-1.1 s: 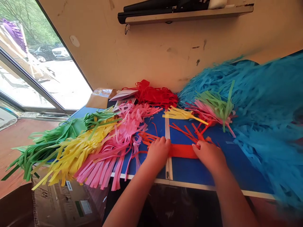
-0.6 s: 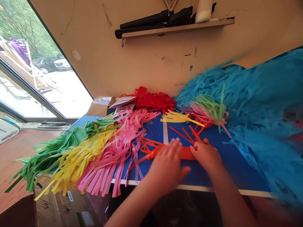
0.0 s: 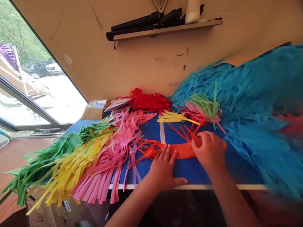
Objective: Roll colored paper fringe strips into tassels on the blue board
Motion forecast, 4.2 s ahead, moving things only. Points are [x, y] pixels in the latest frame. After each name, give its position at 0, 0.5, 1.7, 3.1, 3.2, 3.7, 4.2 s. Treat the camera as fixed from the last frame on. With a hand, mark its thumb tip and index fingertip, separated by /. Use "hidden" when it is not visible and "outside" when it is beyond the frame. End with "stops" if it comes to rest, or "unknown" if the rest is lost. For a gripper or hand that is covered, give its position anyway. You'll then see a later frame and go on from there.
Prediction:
orange-red paper fringe strip: [181, 151] [180, 152] [173, 158] [176, 165] stops
left hand: [189, 184]/[177, 152] [187, 185]/[177, 154] [182, 188]/[172, 160] [170, 174]/[173, 172] [170, 174]/[172, 173] [172, 175]/[171, 170] [166, 161]/[163, 164]
right hand: [193, 143]/[195, 138] [184, 163]/[190, 148] [186, 166]/[175, 160] [193, 167]/[190, 168] [184, 169]/[181, 167] [184, 170]/[183, 173] [185, 159]/[189, 165]

